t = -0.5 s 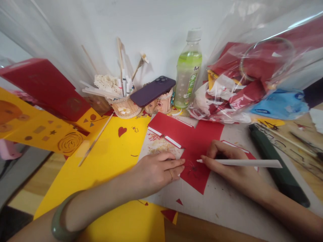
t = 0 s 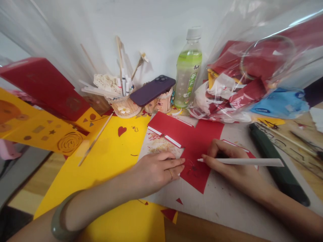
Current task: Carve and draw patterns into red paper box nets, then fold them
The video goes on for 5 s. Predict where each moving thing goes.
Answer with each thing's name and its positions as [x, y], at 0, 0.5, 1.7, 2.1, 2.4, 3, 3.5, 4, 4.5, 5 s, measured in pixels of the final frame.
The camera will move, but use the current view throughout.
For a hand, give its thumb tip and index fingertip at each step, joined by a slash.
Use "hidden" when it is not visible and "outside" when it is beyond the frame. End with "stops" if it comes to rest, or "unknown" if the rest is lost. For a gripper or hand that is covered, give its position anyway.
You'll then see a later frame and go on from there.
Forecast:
white marker with pink band: [240, 161] [242, 161] [240, 164] [276, 148] [245, 166] [241, 169] [246, 169] stops
right hand: [202, 155]/[214, 165] [203, 155]/[215, 164] [201, 160]/[215, 168] [222, 140]/[239, 146] [204, 159]/[220, 166] [202, 162]/[216, 169] [206, 161]/[220, 169] stops

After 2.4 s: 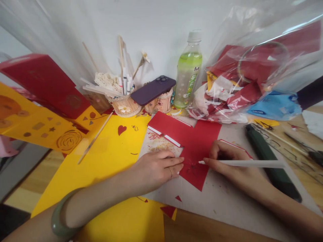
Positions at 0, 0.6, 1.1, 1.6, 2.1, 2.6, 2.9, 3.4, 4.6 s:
white marker with pink band: [242, 163] [238, 167] [243, 167] [243, 167] [242, 168] [244, 168] [245, 168] [245, 168] [238, 169]
right hand: [203, 158]/[218, 164] [201, 160]/[214, 167] [205, 159]/[218, 167] [205, 160]/[218, 167] [206, 162]/[219, 169] [207, 161]/[220, 168] [206, 160]/[220, 168] [208, 161]/[221, 168] [201, 163]/[213, 169]

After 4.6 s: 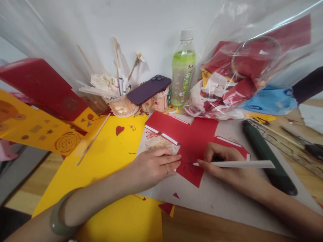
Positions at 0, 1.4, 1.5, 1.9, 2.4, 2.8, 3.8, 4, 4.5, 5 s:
white marker with pink band: [234, 164] [234, 164] [234, 164] [237, 165] [240, 164] [237, 164] [238, 164] [242, 163] [236, 165] [235, 166]
right hand: [197, 160]/[210, 165] [198, 161]/[211, 166] [197, 161]/[210, 166] [200, 160]/[213, 167] [204, 161]/[218, 167] [199, 161]/[215, 168] [202, 162]/[217, 169] [204, 161]/[220, 168] [198, 161]/[211, 168] [197, 162]/[212, 169]

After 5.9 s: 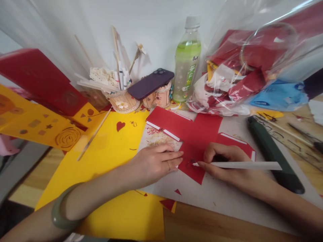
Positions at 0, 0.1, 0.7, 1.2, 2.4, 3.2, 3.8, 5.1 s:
white marker with pink band: [237, 165] [237, 165] [249, 162] [241, 167] [238, 168] [233, 170] [243, 166] [226, 162]
right hand: [198, 162]/[210, 167] [198, 162]/[210, 167] [205, 159]/[222, 166] [200, 161]/[213, 168] [198, 161]/[209, 167] [194, 165]/[206, 171] [200, 157]/[213, 165] [191, 160]/[200, 165]

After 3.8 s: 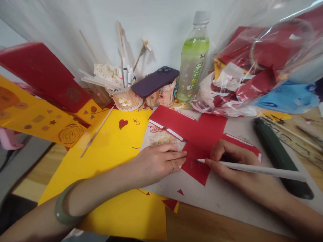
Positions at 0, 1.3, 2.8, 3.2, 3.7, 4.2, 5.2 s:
white marker with pink band: [250, 169] [232, 164] [230, 164] [235, 165] [245, 164] [263, 159] hidden
left hand: [183, 166]/[185, 160] [180, 165]/[182, 162] [180, 165]/[181, 163] [180, 164]/[182, 162] [180, 165]/[182, 161] [180, 165]/[183, 163] [186, 231]/[186, 215]
right hand: [205, 158]/[218, 166] [196, 161]/[205, 166] [194, 163]/[202, 166] [197, 162]/[207, 166] [203, 159]/[214, 164] [211, 149]/[223, 156] unknown

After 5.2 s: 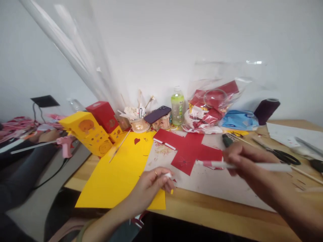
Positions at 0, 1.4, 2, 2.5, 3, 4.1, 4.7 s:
white marker with pink band: [243, 166] [299, 130] [304, 129] [240, 147] [197, 154] [174, 142] [141, 103]
small white marker cap: [168, 175] [178, 196] [172, 185] [174, 160] [165, 160] [155, 154] hidden
left hand: [170, 174]/[173, 178] [177, 197]/[187, 196] [171, 187]/[181, 183] [175, 162]/[179, 164] [169, 162]/[171, 165] [156, 155]/[155, 167] [128, 117]/[130, 113]
right hand: [225, 153]/[231, 167] [290, 124]/[287, 133] [294, 127]/[290, 127] [217, 142]/[225, 146] [181, 150]/[189, 161] [157, 145]/[167, 155] [143, 98]/[144, 100]

